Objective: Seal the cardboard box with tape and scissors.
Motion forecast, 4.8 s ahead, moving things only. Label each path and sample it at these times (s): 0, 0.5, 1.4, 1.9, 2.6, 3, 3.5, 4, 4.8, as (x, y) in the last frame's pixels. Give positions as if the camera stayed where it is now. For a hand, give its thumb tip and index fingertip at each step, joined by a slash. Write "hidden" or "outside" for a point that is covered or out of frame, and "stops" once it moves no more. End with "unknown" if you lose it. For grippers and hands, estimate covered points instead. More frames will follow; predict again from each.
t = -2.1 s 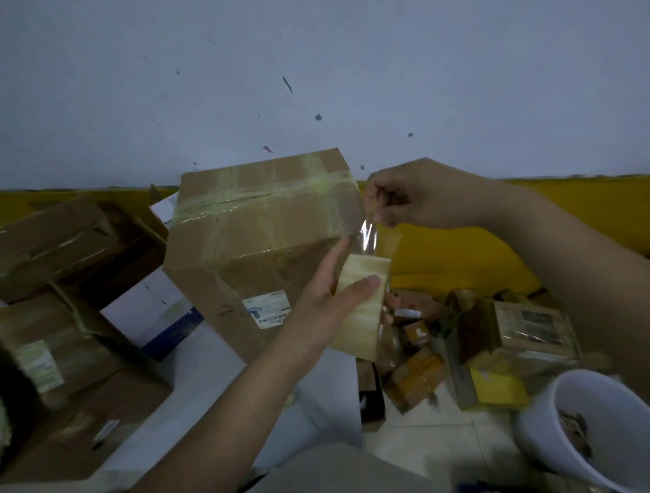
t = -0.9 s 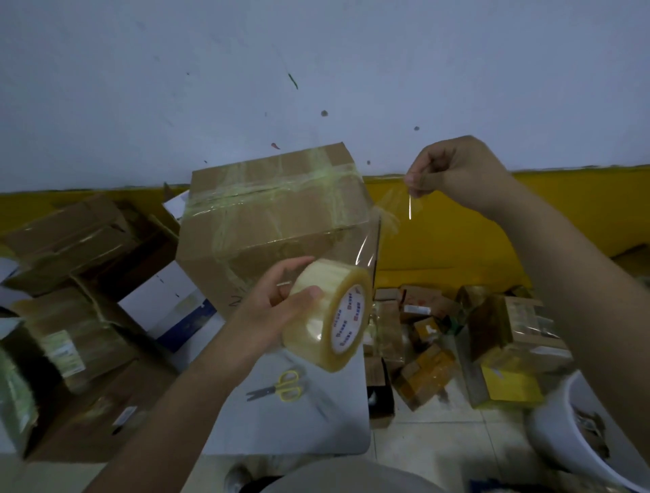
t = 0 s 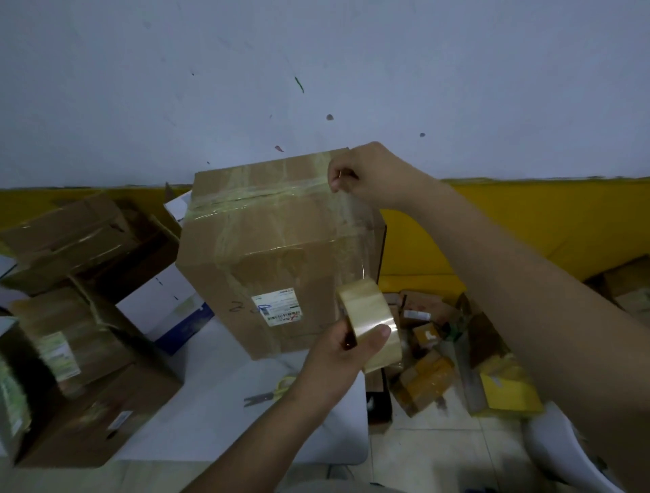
roll of clear packing tape: (369, 324) (363, 322) (359, 321) (359, 321) (359, 321) (361, 325) (357, 334) (361, 344) (294, 387)
yellow-handled scissors: (274, 393) (274, 393) (274, 393) (276, 393) (354, 300) (414, 271) (402, 295) (387, 294) (353, 369)
left hand: (381, 331)/(384, 321) (376, 323)/(378, 316) (306, 331)/(316, 336) (259, 355)/(269, 342) (311, 330)/(311, 335) (367, 298)/(336, 282) (358, 307)/(360, 296) (362, 313)/(365, 305) (304, 365)/(309, 353)
right hand: (342, 179)/(338, 192) (335, 203)/(333, 150) (292, 333)/(282, 322) (282, 392)/(284, 383) (358, 326)/(359, 305) (410, 291)/(414, 280) (395, 306)/(420, 311) (381, 301)/(394, 306) (364, 376)/(364, 381)

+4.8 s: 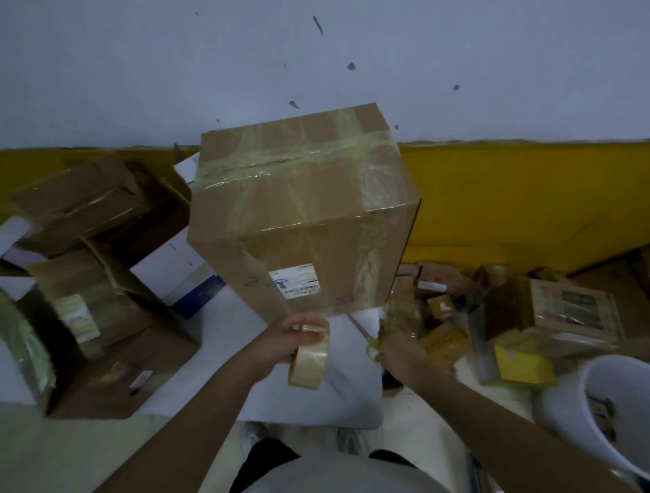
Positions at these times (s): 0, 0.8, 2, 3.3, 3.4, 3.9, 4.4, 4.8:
roll of clear packing tape: (310, 357) (313, 339) (358, 286) (225, 208) (226, 210) (229, 218) (219, 222) (219, 234)
yellow-handled scissors: (369, 341) (337, 350) stops
left hand: (321, 336)/(326, 324) (329, 314)/(334, 287) (377, 269)/(375, 285) (243, 196)/(230, 210) (249, 199)/(215, 216) (258, 211)/(219, 220) (243, 207)/(205, 224) (241, 228)/(206, 230)
right hand: (380, 347)/(380, 352) (335, 288)/(339, 295) (394, 209)/(404, 218) (433, 184)/(431, 198) (428, 182)/(426, 199) (420, 174)/(429, 187) (438, 179)/(438, 175) (394, 201)/(387, 188)

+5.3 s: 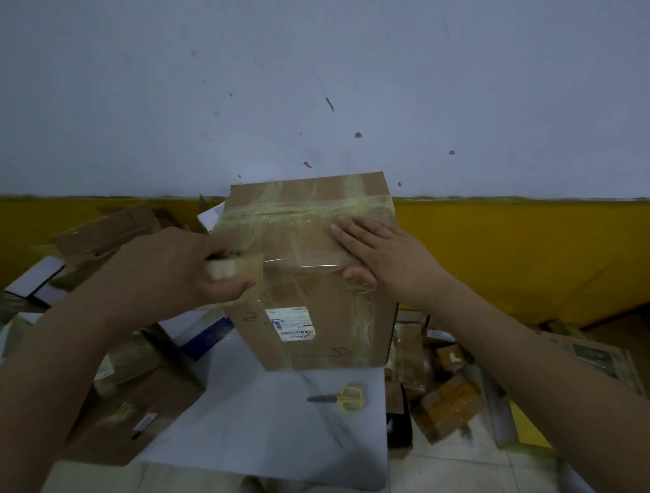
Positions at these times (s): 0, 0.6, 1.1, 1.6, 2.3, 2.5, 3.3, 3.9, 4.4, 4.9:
roll of clear packing tape: (236, 278) (234, 273) (140, 293) (152, 274) (186, 257) (185, 262) (179, 282) (185, 281) (189, 285) (175, 297)
yellow-handled scissors: (342, 398) (342, 398) (342, 398) (342, 398) (342, 398) (342, 398) (342, 398) (339, 398) (306, 418) (183, 193)
left hand: (254, 278)/(229, 269) (258, 280)/(233, 262) (173, 304)/(160, 276) (178, 276)/(160, 253) (203, 258)/(202, 246) (203, 263)/(201, 256) (198, 264)/(191, 274) (200, 264)/(196, 276) (205, 268)/(202, 271) (195, 269)/(205, 269)
right hand: (343, 267)/(338, 226) (308, 275)/(303, 230) (313, 283)/(307, 236) (308, 283)/(302, 233) (187, 262)/(201, 225) (190, 267)/(194, 235) (279, 326)/(285, 312) (346, 408)/(350, 393) (305, 427)/(310, 435) (173, 209)/(164, 201)

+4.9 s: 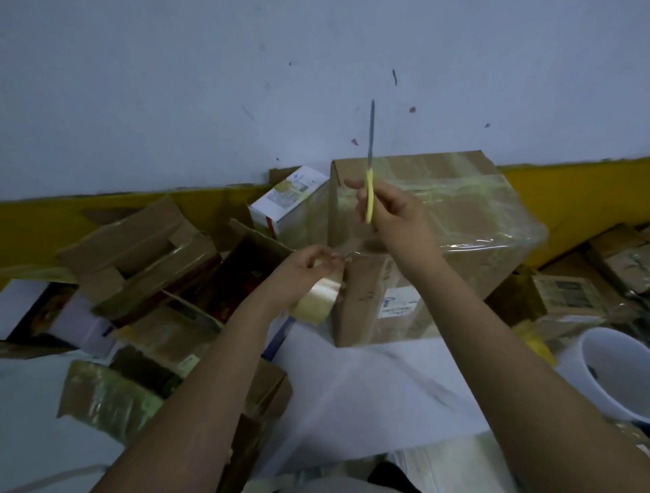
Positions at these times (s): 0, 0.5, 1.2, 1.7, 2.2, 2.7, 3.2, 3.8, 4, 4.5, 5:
roll of clear packing tape: (318, 295) (279, 294) (262, 263) (259, 274) (275, 302) (272, 292) (277, 298) (296, 310) (312, 331) (330, 377) outside
yellow-handled scissors: (370, 175) (346, 176) (326, 286) (336, 351) (350, 362) (360, 369) stops
left hand: (342, 260)/(341, 259) (319, 277)/(318, 268) (307, 255)/(309, 251) (294, 255)/(299, 247) (303, 274)/(303, 271) (290, 257)/(289, 252) (297, 262)/(297, 255) (302, 276)/(315, 274) (315, 285)/(326, 279) (332, 348)/(332, 317) (344, 466)/(313, 443)
right hand: (360, 193)/(347, 185) (337, 184)/(329, 194) (312, 287)/(312, 295) (336, 370)/(339, 364) (354, 370)/(353, 372) (335, 234)/(354, 211) (344, 212)/(357, 182) (340, 210)/(333, 188) (307, 284)/(301, 270) (333, 325)/(326, 327) (348, 444)/(351, 451)

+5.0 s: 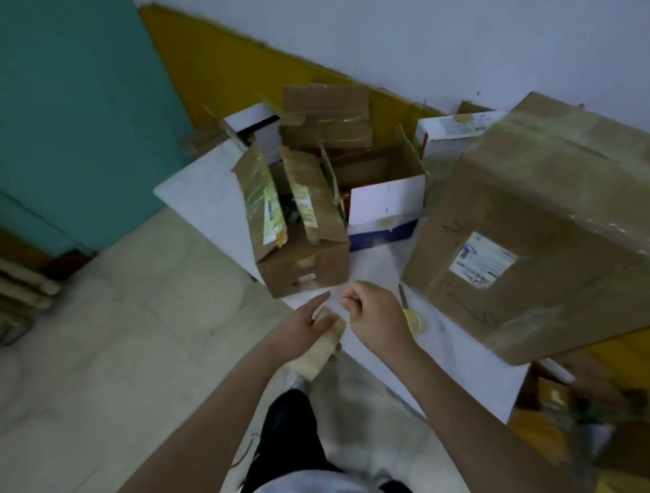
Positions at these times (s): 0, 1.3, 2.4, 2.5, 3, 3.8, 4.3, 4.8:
left hand: (334, 315)/(329, 292) (329, 320)/(291, 318) (520, 134)/(500, 131) (525, 151)/(499, 113) (506, 174)/(507, 118) outside outside (566, 156)/(566, 85)
right hand: (347, 300)/(346, 304) (337, 323)/(352, 300) (638, 197)/outside (625, 217)/outside (640, 220)/outside outside outside outside

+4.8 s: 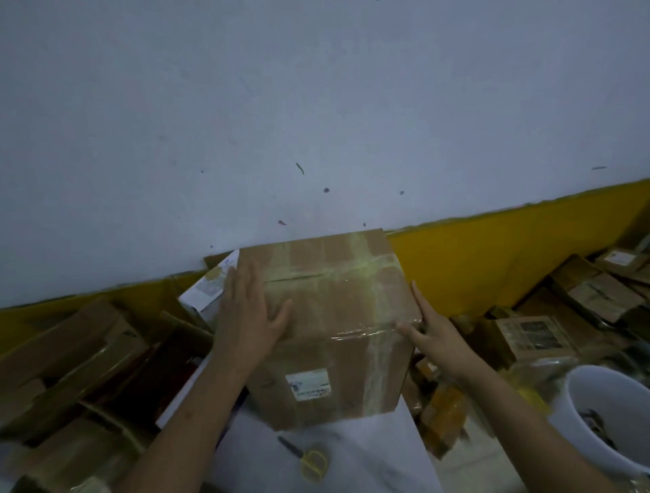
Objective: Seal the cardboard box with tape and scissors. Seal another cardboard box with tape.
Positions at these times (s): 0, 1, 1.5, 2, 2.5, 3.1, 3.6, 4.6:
large taped cardboard box with white label: (325, 325) (380, 363) (357, 340) (330, 328) (327, 321) stops
small brown box with tape-covered flaps: (71, 457) (71, 457) (71, 457) (71, 457) (71, 457) outside outside outside
left hand: (291, 297)/(253, 257) (310, 287)/(293, 283) (314, 345)/(288, 344) (283, 328)/(269, 328) (122, 442)/(143, 435) outside outside outside
right hand: (392, 320)/(412, 278) (418, 292)/(425, 292) (403, 326)/(419, 328) (373, 305)/(389, 314) (289, 309)/(290, 296) outside/(118, 477) outside/(131, 479) outside

